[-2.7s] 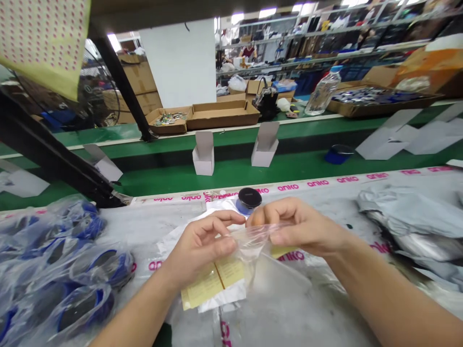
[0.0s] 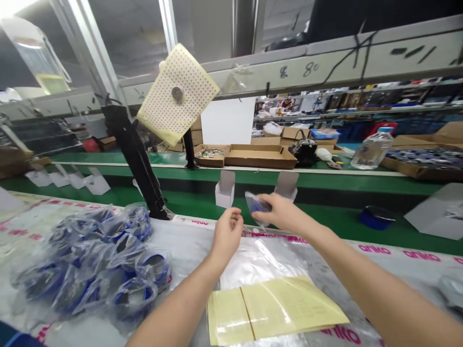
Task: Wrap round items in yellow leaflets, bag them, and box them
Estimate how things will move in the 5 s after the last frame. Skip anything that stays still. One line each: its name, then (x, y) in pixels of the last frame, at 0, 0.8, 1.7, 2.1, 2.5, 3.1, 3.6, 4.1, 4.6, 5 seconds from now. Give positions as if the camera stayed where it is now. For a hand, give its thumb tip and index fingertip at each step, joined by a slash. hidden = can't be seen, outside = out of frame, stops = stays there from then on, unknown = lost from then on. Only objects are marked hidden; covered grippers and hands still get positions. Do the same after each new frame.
banded bundle of yellow label sheets: (271, 308) (271, 308) (271, 308) (271, 308) (271, 308) (271, 308) (271, 308) (271, 308) (269, 314) (289, 306)
round blue item with black top: (260, 206) (217, 193) (212, 191) stops
clear plastic bag: (258, 206) (218, 194) (204, 189) stops
bagged round blue item: hidden hidden (185, 197) (259, 185) (264, 187) (263, 191) stops
round blue item with black top: (377, 218) (377, 218) (377, 218) (377, 218) (377, 218) (345, 211) (270, 256) (277, 260) (277, 264) (280, 263)
left hand: (240, 220)/(243, 213) (237, 235)/(242, 231) (236, 225)/(238, 230) (236, 232)/(242, 231) (240, 229)/(242, 230) (241, 229)/(244, 231) (247, 234)/(251, 231) (260, 256)/(263, 242) (275, 280)/(275, 244) (306, 309)/(311, 275)
right hand: (252, 213)/(252, 203) (215, 201)/(217, 194) (201, 214)/(201, 192) (267, 191)/(270, 181) (263, 203)/(261, 194) (331, 207)/(348, 197) (274, 272)/(263, 238) (280, 277)/(273, 239) (304, 283)/(310, 274) (322, 316)/(325, 310)

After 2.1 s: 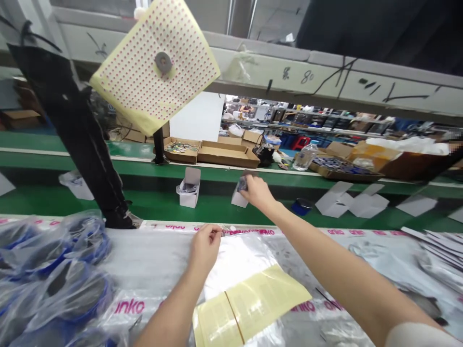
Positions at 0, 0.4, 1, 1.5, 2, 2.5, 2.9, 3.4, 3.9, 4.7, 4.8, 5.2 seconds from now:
banded bundle of yellow label sheets: (250, 306) (250, 306) (250, 306) (250, 306) (250, 306) (253, 314) (272, 303) (275, 310) (279, 306) (275, 308) (274, 309) (275, 312)
round blue item with black top: (302, 206) (302, 206) (293, 204) (245, 254) (253, 257) (255, 261) (260, 259) stops
left hand: (217, 233)/(222, 232) (222, 231)/(223, 231) (224, 231)/(224, 231) (231, 235)/(233, 232) (244, 256)/(245, 242) (257, 276)/(254, 241) (295, 304)/(296, 270) (281, 279)/(295, 281) (301, 312)/(306, 310) (311, 336)/(306, 316) (307, 333)/(306, 320) (306, 334)/(310, 329)
right hand: (243, 190)/(245, 180) (239, 201)/(236, 192) (289, 202)/(299, 194) (255, 269)/(245, 237) (263, 274)/(254, 237) (281, 275)/(284, 264) (301, 304)/(303, 298) (314, 314)/(309, 299) (318, 320)/(312, 315) (317, 321)/(316, 325) (317, 323)/(313, 325) (309, 320)/(314, 331)

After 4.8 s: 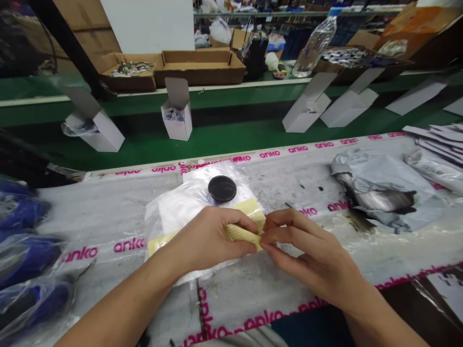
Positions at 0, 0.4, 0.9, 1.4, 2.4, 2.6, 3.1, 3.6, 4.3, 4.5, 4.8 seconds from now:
banded bundle of yellow label sheets: (231, 230) (232, 232) (224, 240) (217, 241) stops
round blue item with black top: (222, 191) (222, 191) (222, 191) (224, 196) stops
small label sticker: hidden (259, 242) (281, 197) (233, 193) (227, 202) stops
left hand: (255, 248)/(258, 237) (256, 248)/(261, 243) (246, 217)/(239, 206) (228, 207)/(227, 181) (225, 209)/(229, 182) stops
right hand: (267, 239)/(261, 244) (259, 238)/(263, 246) (286, 200)/(280, 198) (248, 194)/(236, 198) (240, 207)/(228, 206) (242, 210)/(228, 207) (242, 211)/(228, 207) (244, 211)/(231, 209) (242, 214)/(228, 211) (242, 214)/(227, 208) (243, 213)/(227, 207)

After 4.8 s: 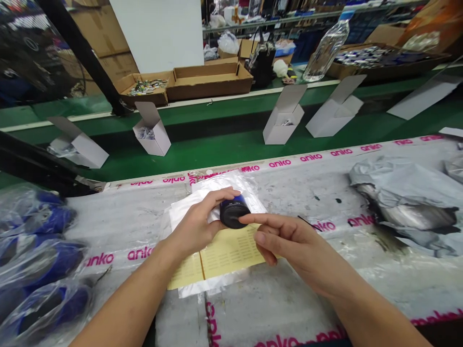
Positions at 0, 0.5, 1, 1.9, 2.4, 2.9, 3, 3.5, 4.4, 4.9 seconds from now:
round blue item with black top: (234, 212) (234, 212) (235, 211) (235, 212) (220, 191) (226, 194) stops
small label sticker: (235, 218) (235, 217) (236, 217) (235, 215) (220, 190) (226, 194) (226, 194) (226, 196) (226, 200) (227, 202)
left hand: (231, 221)/(235, 197) (230, 221)/(234, 200) (232, 221)/(234, 200) (233, 221)/(234, 198) (222, 211)/(215, 173) (228, 210)/(220, 178) (229, 210)/(220, 178) (230, 212)/(221, 180) (228, 211)/(221, 185) (226, 208)/(224, 188)
right hand: (250, 229)/(235, 219) (249, 228)/(235, 219) (249, 230)/(235, 219) (261, 224)/(257, 223) (224, 205)/(218, 177) (227, 208)/(226, 182) (227, 208)/(226, 182) (229, 206)/(227, 183) (231, 206)/(229, 186) (234, 204)/(229, 188)

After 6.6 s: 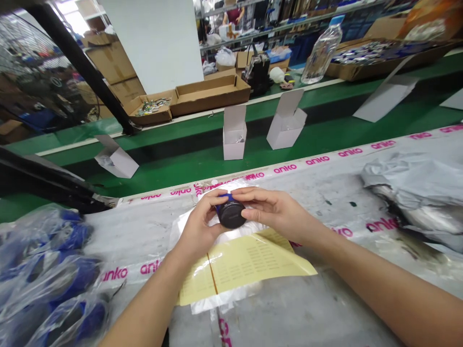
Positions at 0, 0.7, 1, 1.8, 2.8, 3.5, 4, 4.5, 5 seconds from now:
round blue item with black top: (231, 211) (266, 184) (266, 180) stops
clear plastic bag: hidden (224, 217) (219, 218) (248, 247) (246, 239) (273, 208) (303, 196) (286, 189) (258, 190)
small label sticker: (233, 216) (268, 179) hidden hidden hidden hidden hidden hidden hidden
left hand: (236, 225)/(228, 201) (199, 214)/(194, 208) (186, 221)/(187, 212) (231, 207)/(220, 197) (238, 218)/(231, 216) (254, 189)/(245, 196) (286, 182)/(274, 177) (275, 186)/(253, 189) (240, 171)/(236, 167)
right hand: (242, 212)/(233, 199) (257, 190)/(261, 171) (246, 214)/(238, 196) (253, 205)/(233, 204) (248, 218)/(253, 224) (271, 189)/(264, 190) (279, 178)/(277, 176) (282, 163)/(273, 162) (275, 178)/(281, 163)

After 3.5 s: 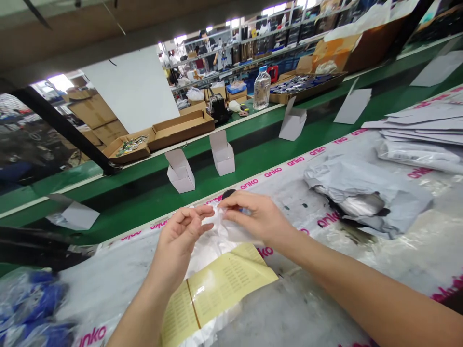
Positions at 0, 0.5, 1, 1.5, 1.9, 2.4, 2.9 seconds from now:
clear plastic bag: (228, 227) (251, 212) (238, 209) (218, 213) (220, 224) (222, 261) (230, 199)
left hand: (206, 216)/(203, 223) (231, 204)/(228, 200) (224, 210)/(213, 213) (201, 200)/(197, 197) (216, 205)/(216, 217) (217, 220)/(204, 227) (216, 207)/(220, 218)
right hand: (224, 212)/(219, 214) (230, 201)/(229, 199) (227, 189)/(227, 187) (225, 202)/(230, 188) (223, 211)/(221, 201) (225, 230)/(220, 244) (224, 202)/(233, 206)

